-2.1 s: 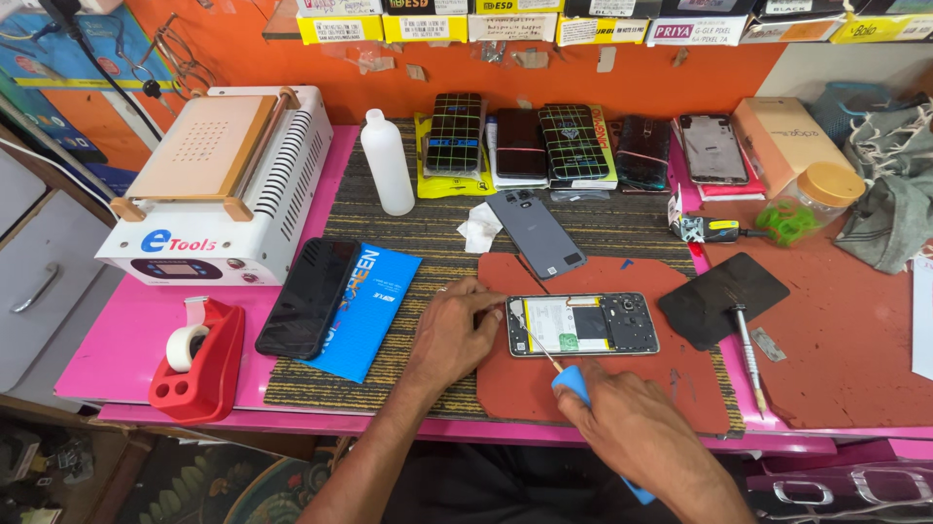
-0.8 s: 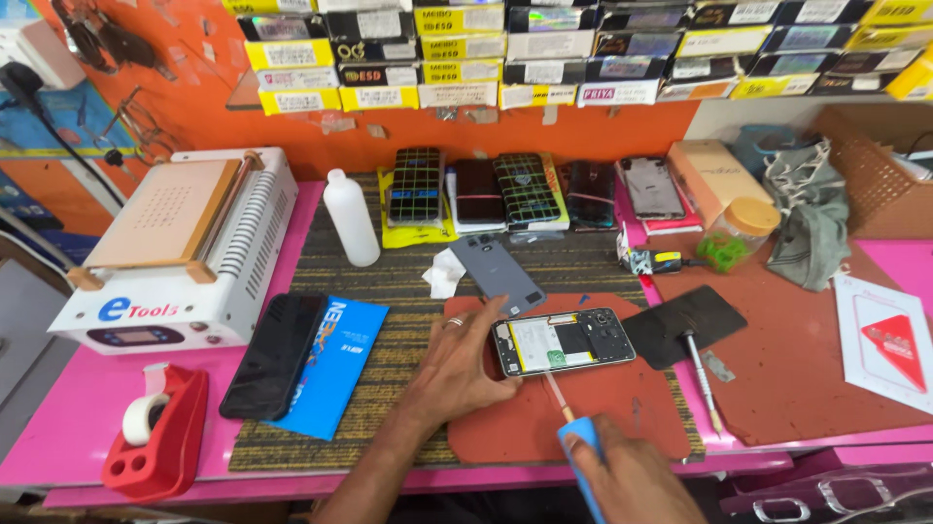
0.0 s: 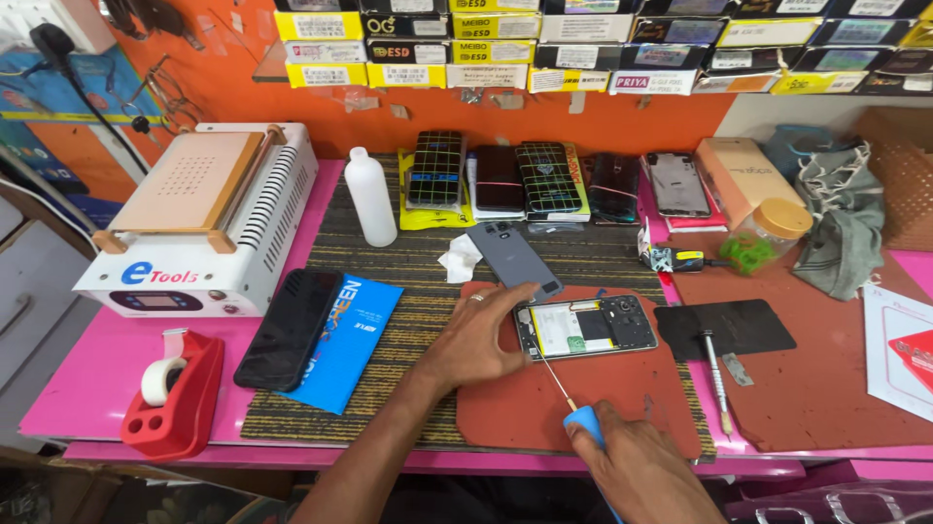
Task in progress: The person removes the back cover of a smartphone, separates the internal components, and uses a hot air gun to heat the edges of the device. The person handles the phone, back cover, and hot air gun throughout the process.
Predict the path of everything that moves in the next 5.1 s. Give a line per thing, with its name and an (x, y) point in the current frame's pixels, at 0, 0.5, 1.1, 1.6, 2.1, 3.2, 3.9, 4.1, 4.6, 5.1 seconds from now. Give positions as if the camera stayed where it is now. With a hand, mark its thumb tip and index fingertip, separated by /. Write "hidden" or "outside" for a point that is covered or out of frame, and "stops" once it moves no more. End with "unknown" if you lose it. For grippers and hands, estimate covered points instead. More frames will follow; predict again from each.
opened smartphone with exposed battery: (588, 327) (583, 329) (583, 329) (582, 331) (572, 309) (567, 304) stops
grey phone back cover: (515, 259) (527, 275) (441, 295) (410, 311) stops
blue electric tool with thin metal tip: (586, 431) (580, 440) (575, 451) (573, 450) (557, 401) (553, 407) (575, 393) (607, 330) (622, 331) (609, 335)
left hand: (516, 361)/(529, 285) (504, 287)/(547, 249) (442, 251)/(424, 205) (529, 383)/(511, 290) (512, 341)/(509, 261) (507, 339)/(506, 257) (509, 341)/(509, 263) (509, 344)/(506, 263) stops
right hand: (578, 428)/(598, 429) (571, 442)/(592, 424) (566, 449)/(591, 439) (562, 448)/(588, 442) (549, 387)/(575, 416) (542, 401)/(570, 411) (565, 390)/(587, 388) (604, 347)/(608, 309) (622, 348)/(613, 300) (608, 354)/(602, 309)

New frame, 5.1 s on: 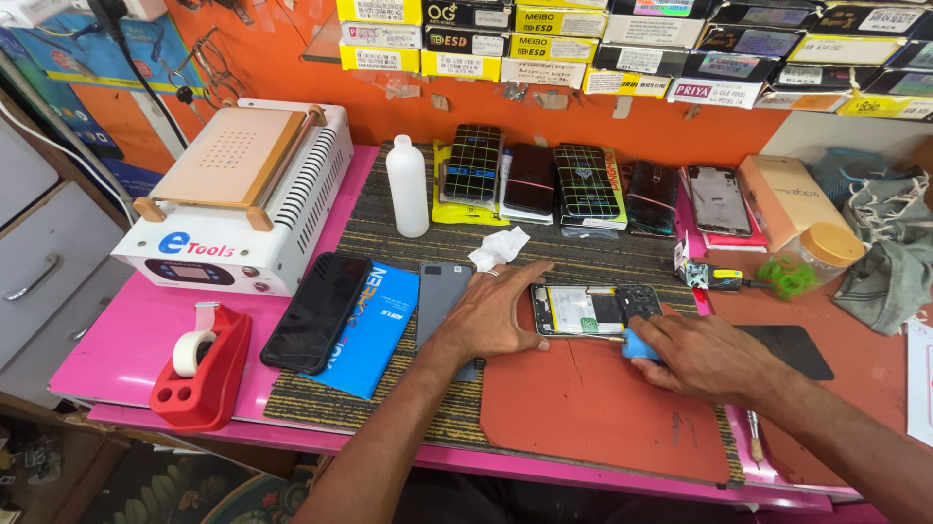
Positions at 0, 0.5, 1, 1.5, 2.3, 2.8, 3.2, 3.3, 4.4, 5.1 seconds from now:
blue electric tool with thin metal tip: (641, 346) (641, 352) (644, 353) (644, 354) (647, 354) (648, 355) (655, 358) stops
right hand: (639, 366)/(636, 320) (637, 372)/(633, 326) (641, 373)/(636, 328) (642, 375)/(635, 327) (646, 375)/(637, 329) (644, 376)/(638, 329) (656, 379)/(648, 331) stops

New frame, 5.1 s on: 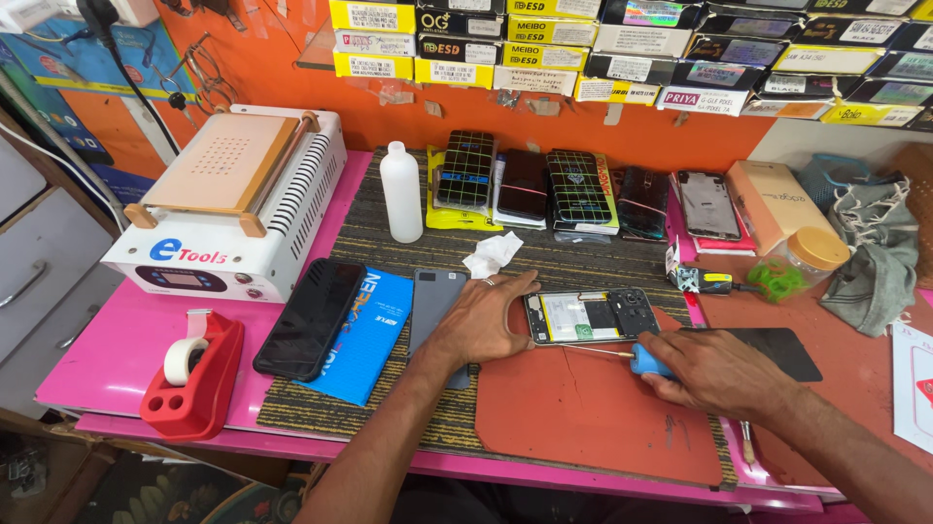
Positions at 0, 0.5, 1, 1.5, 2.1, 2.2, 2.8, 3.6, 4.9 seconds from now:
blue electric tool with thin metal tip: (652, 362) (649, 363) (647, 363) (646, 381) (685, 472) (709, 439) (700, 409) (697, 400) (697, 411)
left hand: (525, 346)/(529, 269) (525, 348)/(531, 269) (525, 347)/(529, 271) (532, 351)/(550, 298) (454, 235)/(465, 243) (472, 244)/(476, 258) (563, 357)/(538, 266) (559, 356)/(536, 267) (559, 353)/(530, 265)
right hand: (649, 382)/(643, 335) (647, 381)/(642, 337) (644, 383)/(639, 336) (644, 396)/(639, 353) (698, 476)/(675, 420) (708, 435)/(698, 414) (691, 386)/(700, 398) (684, 380)/(696, 377) (682, 390)/(699, 386)

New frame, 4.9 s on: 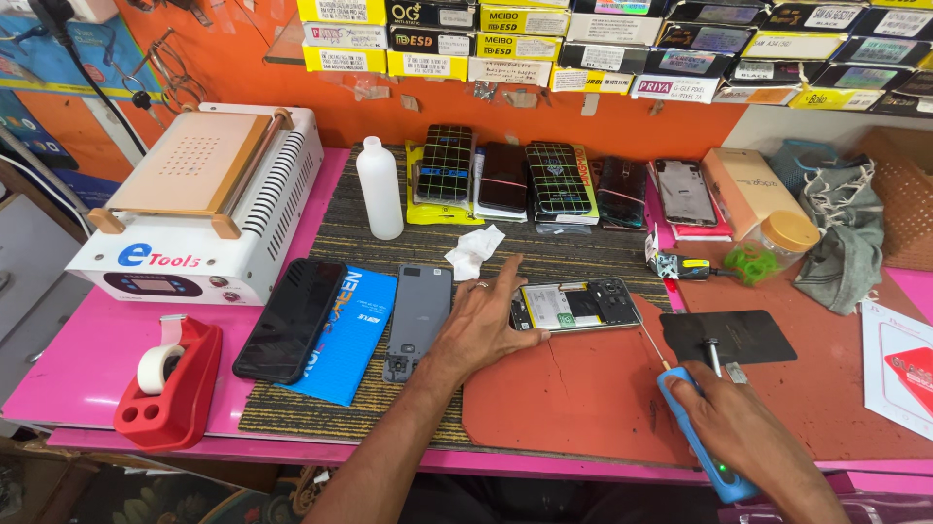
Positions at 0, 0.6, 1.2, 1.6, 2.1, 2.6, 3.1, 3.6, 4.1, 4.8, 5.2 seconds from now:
opened smartphone with exposed battery: (574, 306) (576, 305) (578, 303) (576, 303) (574, 304) (575, 303) (575, 304) (580, 302) (580, 302) (589, 307) (572, 353)
blue electric tool with thin metal tip: (681, 394) (684, 395) (689, 415) (687, 417) (681, 415) (679, 415) (675, 419) (669, 453) (669, 471) (693, 430) (688, 396)
left hand: (546, 342)/(514, 256) (546, 341)/(514, 256) (547, 342)/(519, 251) (542, 342)/(522, 252) (542, 343)/(520, 255) (542, 343)/(521, 254) (542, 341)/(521, 254) (587, 352)/(587, 352) (555, 358)/(565, 366) (564, 353)/(541, 252) (508, 369)/(539, 258)
right hand: (667, 375)/(683, 369) (669, 372)/(683, 362) (680, 399)/(695, 398) (679, 403)/(691, 396) (676, 404)/(687, 394) (667, 403)/(681, 393) (664, 408)/(675, 397) (674, 450)/(651, 423) (686, 471)/(661, 438) (678, 441)/(682, 394) (679, 410)/(685, 355)

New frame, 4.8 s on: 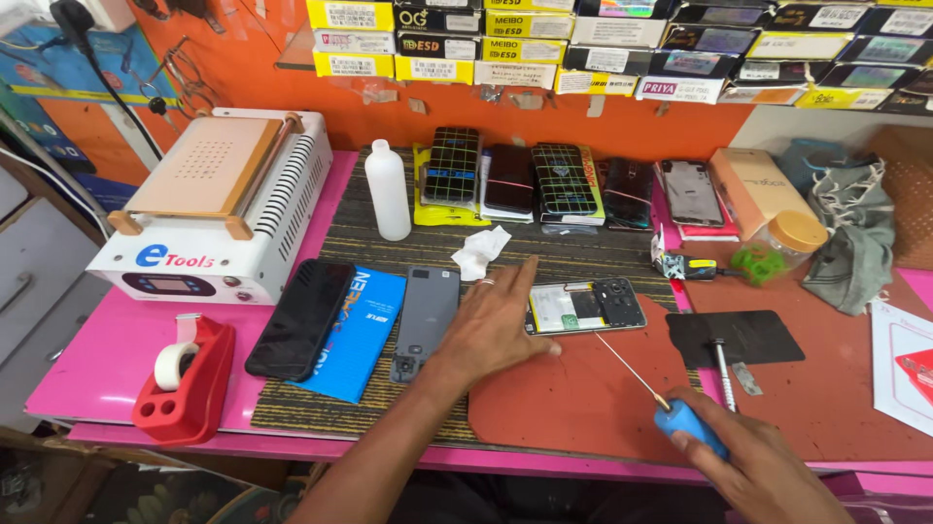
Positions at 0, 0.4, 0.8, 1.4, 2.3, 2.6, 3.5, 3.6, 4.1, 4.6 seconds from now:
opened smartphone with exposed battery: (580, 307) (565, 353) stops
blue electric tool with thin metal tip: (685, 426) (680, 393) (679, 396) (683, 397) (690, 398) (691, 396) (684, 390) (682, 390) (677, 387) (676, 383)
left hand: (557, 353)/(531, 253) (502, 370)/(530, 260) stops
right hand: (671, 437)/(674, 391) (671, 406)/(676, 353) (670, 408)/(673, 360) (670, 408)/(676, 363) (678, 410)/(682, 373) (681, 410)/(678, 363) (670, 403)/(673, 365) (668, 402)/(671, 366) (666, 399)/(669, 367) (660, 394)/(665, 358)

